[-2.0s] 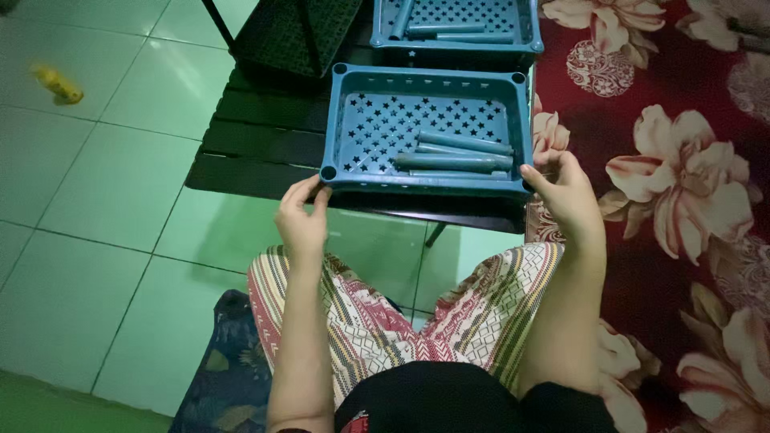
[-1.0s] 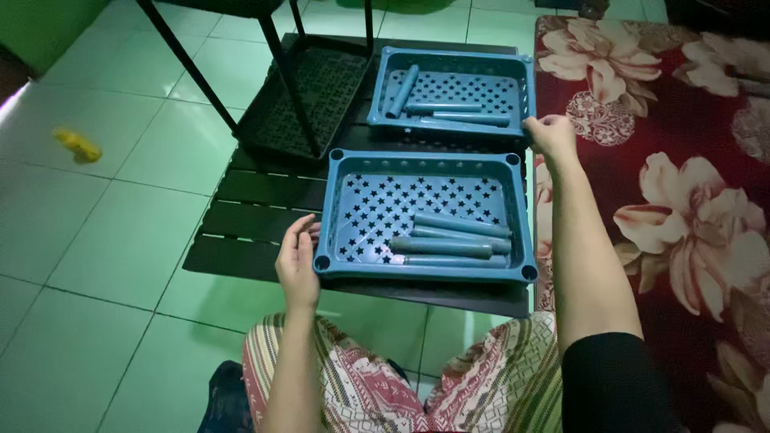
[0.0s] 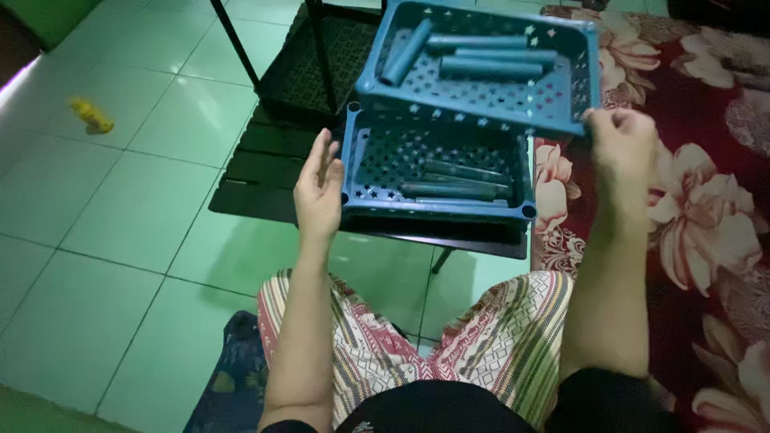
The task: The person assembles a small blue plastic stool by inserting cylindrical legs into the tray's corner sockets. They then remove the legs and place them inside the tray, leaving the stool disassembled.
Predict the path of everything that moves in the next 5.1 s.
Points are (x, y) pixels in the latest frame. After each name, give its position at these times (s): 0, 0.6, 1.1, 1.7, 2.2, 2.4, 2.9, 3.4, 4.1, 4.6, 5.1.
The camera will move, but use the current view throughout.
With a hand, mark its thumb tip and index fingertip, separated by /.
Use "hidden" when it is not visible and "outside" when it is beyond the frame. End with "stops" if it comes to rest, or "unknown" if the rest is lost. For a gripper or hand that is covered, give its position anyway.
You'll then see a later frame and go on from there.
blue plastic tray with star holes: (479, 70) (441, 125) (444, 117) (447, 114) stops
left hand: (339, 158)/(325, 132) (341, 183)/(327, 165) (341, 185)/(333, 167) stops
right hand: (591, 114)/(588, 134) (542, 163)/(541, 174) (548, 159)/(546, 171) (552, 151)/(547, 166) (553, 151)/(549, 167) (552, 150)/(547, 165) (552, 151)/(544, 161) (555, 152)/(546, 169) (553, 155)/(546, 170) stops

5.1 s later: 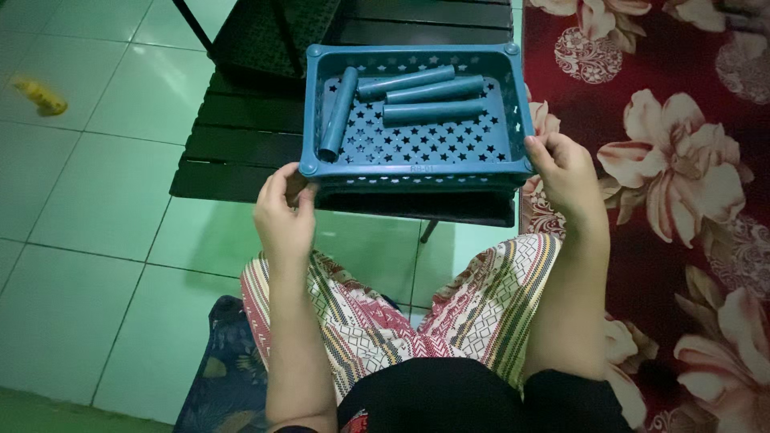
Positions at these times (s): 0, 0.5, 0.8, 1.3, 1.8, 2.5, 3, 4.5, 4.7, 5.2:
left hand: (309, 187)/(299, 164) (311, 188)/(304, 170) (310, 186)/(302, 168) (312, 178)/(305, 169) (305, 172)/(306, 173) (307, 172)/(309, 178) (314, 172)/(307, 180) (314, 146)/(308, 112) (293, 138)/(295, 114) (315, 197)/(311, 169)
right hand: (528, 139)/(525, 153) (528, 138)/(528, 152) (524, 140)/(526, 153) (525, 142)/(529, 158) (522, 148)/(525, 153) (531, 136)/(526, 145) (521, 138)/(522, 142) (488, 57)/(484, 66) (502, 57)/(493, 68) (514, 157)/(520, 129)

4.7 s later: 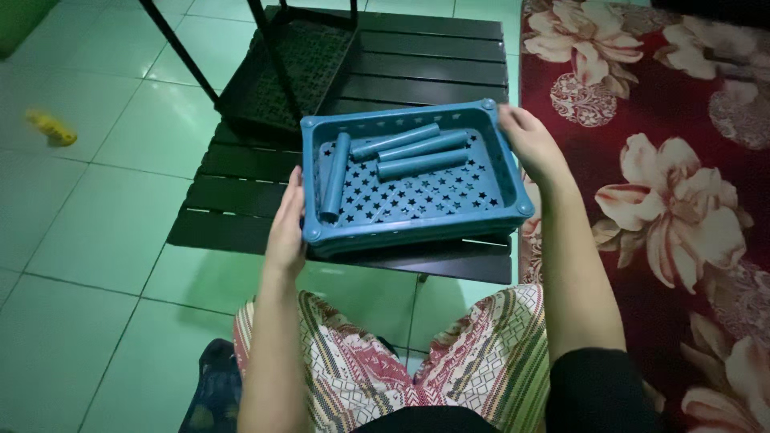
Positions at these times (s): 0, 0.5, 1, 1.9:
left hand: (298, 190)/(301, 164) (318, 250)/(315, 221) (329, 255)/(309, 225) (317, 242)/(310, 218)
right hand: (501, 111)/(493, 120) (515, 212)/(521, 184) (510, 216)/(530, 185) (510, 226)/(528, 193)

